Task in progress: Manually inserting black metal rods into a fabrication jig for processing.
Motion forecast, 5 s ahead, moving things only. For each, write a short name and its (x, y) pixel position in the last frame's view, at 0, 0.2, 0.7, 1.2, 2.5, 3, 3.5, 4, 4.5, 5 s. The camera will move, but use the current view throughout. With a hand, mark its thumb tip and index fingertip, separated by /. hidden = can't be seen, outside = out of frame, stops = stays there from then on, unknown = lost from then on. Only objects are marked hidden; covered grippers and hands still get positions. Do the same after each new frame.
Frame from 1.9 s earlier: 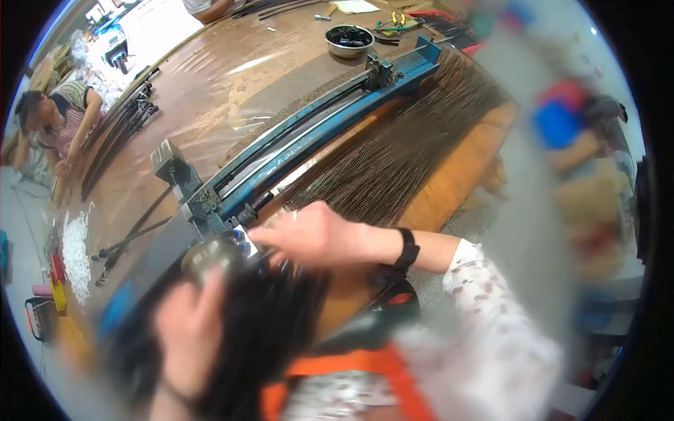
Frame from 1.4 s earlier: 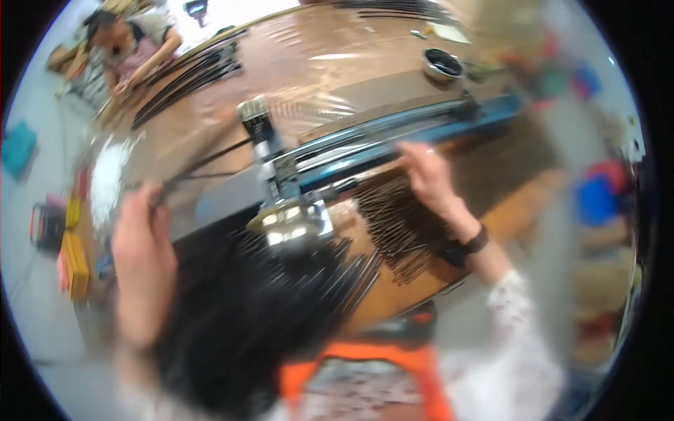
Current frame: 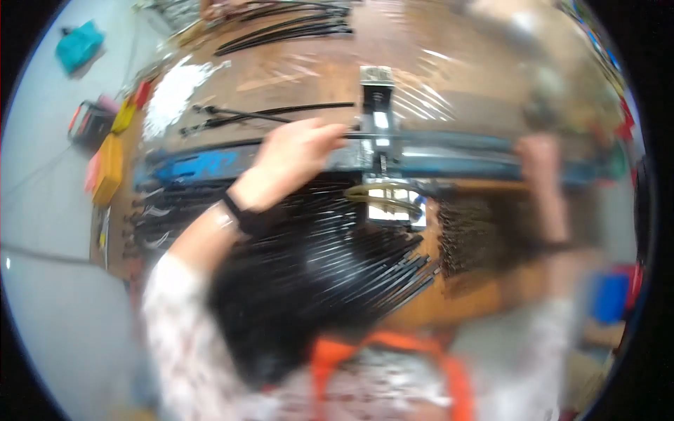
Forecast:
black rod: (253, 142) (250, 141) (250, 144) (284, 138) (270, 124) hidden hidden hidden hidden hidden
black rod: hidden hidden hidden hidden hidden (369, 247) (380, 254) (394, 237) (439, 167) (422, 141)
long coil spring: hidden hidden hidden hidden hidden hidden (501, 245) (523, 248) (539, 221) (538, 214)
metal sliding carriage: (537, 147) (537, 156) (537, 157) (561, 166) stops
left hand: (330, 142)/(334, 131) (357, 137)/(348, 136) (360, 140)/(355, 138) (351, 136)/(343, 135) (293, 221)/(289, 215) (415, 259)/(417, 250) (405, 266)/(419, 251) (420, 254)/(427, 251) (452, 191)/(465, 184) (422, 155)/(447, 146)
right hand: (524, 149)/(524, 146) (525, 155)/(525, 152) (528, 159)/(526, 149) (462, 204)/(464, 185) (463, 222)/(460, 219) (447, 254)/(441, 237) (452, 269)/(456, 262) (453, 268)/(459, 231) (507, 205)/(529, 172) (507, 203)/(516, 186)

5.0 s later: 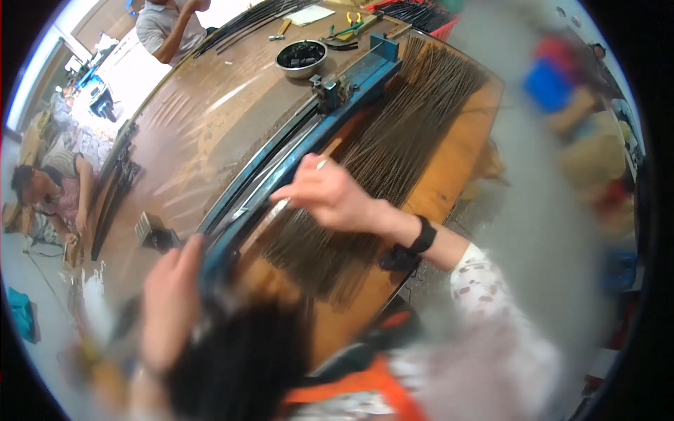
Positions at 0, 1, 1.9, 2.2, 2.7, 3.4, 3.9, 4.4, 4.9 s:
black rod: (174, 263) (105, 311) (139, 346) (137, 328) (146, 322) (154, 313) (125, 295) (131, 296) (131, 296)
long coil spring: (337, 174) (140, 177) hidden hidden hidden hidden hidden hidden hidden
metal sliding carriage: (331, 95) (331, 95) (272, 142) (319, 101) (326, 103) (333, 93) stops
black valve lever: (236, 257) (236, 257) hidden hidden hidden (247, 261) (246, 243) stops
left hand: (187, 267)/(194, 240) (107, 329)/(96, 316) (145, 334)/(137, 321) (175, 272)/(171, 264) (180, 272)/(180, 271) (178, 272)/(176, 273) (142, 279)/(138, 274) (229, 357)/(223, 358) (233, 363)/(232, 358)
right hand: (293, 206)/(278, 190) (186, 236)/(184, 232) (255, 159)/(249, 163) (302, 117)/(298, 114) (312, 121)/(305, 115) (262, 254)/(249, 250) (351, 273)/(316, 265) (305, 250)/(296, 244) (298, 259)/(299, 252)

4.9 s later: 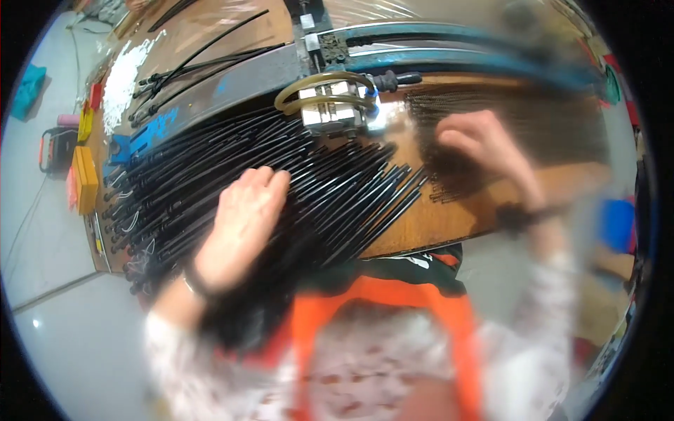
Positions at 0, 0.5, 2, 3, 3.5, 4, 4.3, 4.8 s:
black rod: hidden hidden (386, 57) (342, 46) (162, 6) (118, 127) (132, 118) (184, 87)
long coil spring: hidden hidden (543, 145) (547, 130) outside outside outside hidden
left hand: (276, 195)/(278, 189) (318, 191)/(328, 168) (397, 76)/(413, 70) (358, 60)/(389, 44) (168, 18)/(168, 0) (119, 139)/(114, 124) (137, 123)/(132, 110) (292, 47)/(290, 45)
right hand: (442, 138)/(440, 132) (434, 144)/(432, 136) (497, 117)/(511, 100) (486, 96)/(495, 70) (487, 58)/(479, 44) (297, 33)/(296, 29) (328, 25)/(322, 23) (515, 45)/(515, 42)

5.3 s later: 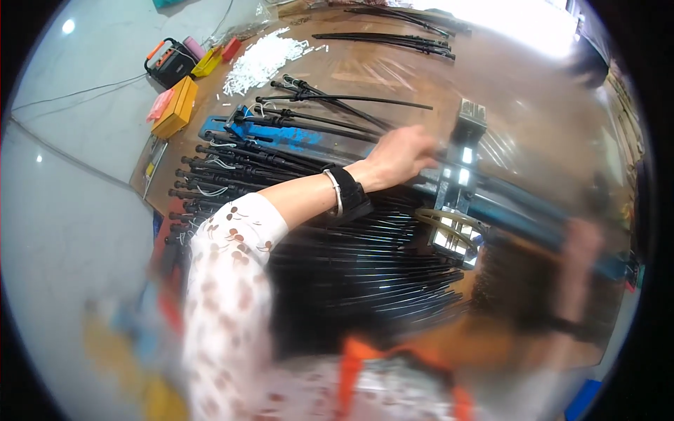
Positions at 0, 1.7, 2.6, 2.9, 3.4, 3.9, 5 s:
black rod: hidden hidden (451, 264) (514, 225) (524, 224) (478, 194) (304, 122)
long coil spring: hidden hidden (541, 315) (559, 314) (577, 318) (562, 296) (470, 63)
metal sliding carriage: (582, 232) (593, 241) stops
left hand: (435, 163)/(427, 154) (387, 268)/(385, 262) (459, 267)/(472, 269) (510, 238)/(519, 241) (521, 232)/(530, 235) (483, 207)/(507, 205) (299, 131)/(301, 117)
right hand: (574, 227)/(576, 222) (485, 273)/(488, 270) (504, 292)/(523, 273) (542, 281)/(569, 256) (551, 281)/(577, 259) (533, 254)/(550, 236) (445, 146)/(445, 139)

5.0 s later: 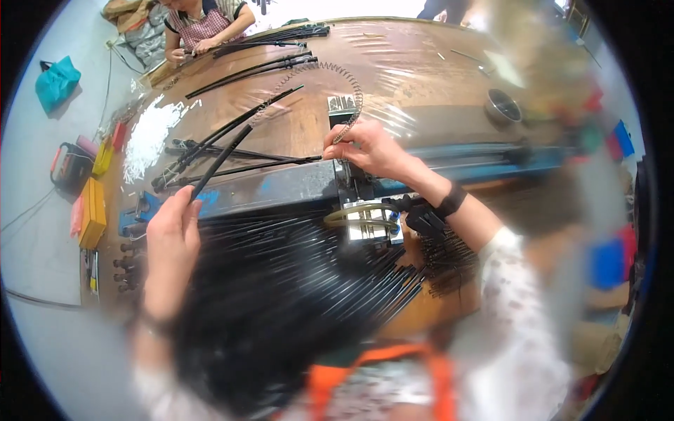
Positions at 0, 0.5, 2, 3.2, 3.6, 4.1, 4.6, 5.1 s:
black rod: (195, 192) (198, 206) (253, 180) (241, 173) (241, 173) hidden hidden hidden
black rod: hidden hidden hidden hidden hidden (282, 265) (348, 285) (377, 210)
long coil spring: hidden hidden hidden hidden hidden hidden (482, 246) (502, 228)
left hand: (194, 202)/(191, 188) (215, 203)/(214, 194) (323, 167)/(314, 169) (266, 257)/(262, 252) (279, 261)/(277, 255) (296, 267)/(299, 252) (369, 284)/(377, 266) (378, 228)/(403, 218)
right hand: (329, 151)/(327, 145) (424, 159)/(426, 159) (438, 209)/(433, 191) (430, 227)/(432, 221) (432, 229)/(436, 222) (409, 270)/(411, 258) (421, 270)/(420, 259) (460, 221)/(470, 196)

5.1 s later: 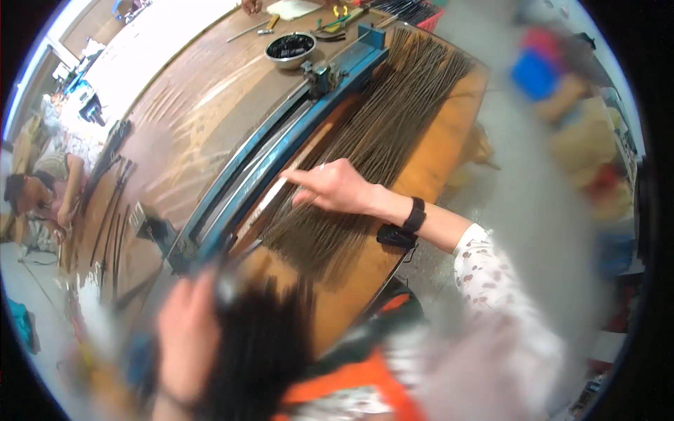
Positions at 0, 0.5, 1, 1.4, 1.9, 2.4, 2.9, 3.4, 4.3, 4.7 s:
black rod: (190, 295) (170, 249) (155, 288) (99, 311) (115, 365) (128, 349) (136, 329) (140, 324) (135, 320) (143, 291)
long coil spring: (342, 179) (346, 139) (301, 151) (162, 202) (80, 229) hidden hidden hidden hidden hidden
metal sliding carriage: (319, 80) (319, 80) (319, 80) (319, 80) (319, 80) (279, 113) (303, 94) (290, 110) (213, 201) (213, 201)
left hand: (206, 303)/(216, 279) (192, 257)/(205, 224) (168, 290)/(176, 258) (107, 320)/(98, 309) (118, 370)/(110, 362) (136, 339)/(129, 328) (166, 269)/(167, 273) (171, 267)/(171, 271) (164, 268)/(157, 275) (154, 288)/(152, 270)
right hand: (293, 214)/(274, 189) (286, 186)/(269, 150) (246, 228)/(220, 211) (257, 183)/(242, 176) (158, 266)/(160, 260) (241, 148)/(236, 150) (281, 114)/(280, 110) (281, 138)/(265, 133) (278, 240)/(258, 224) (341, 275)/(325, 273)

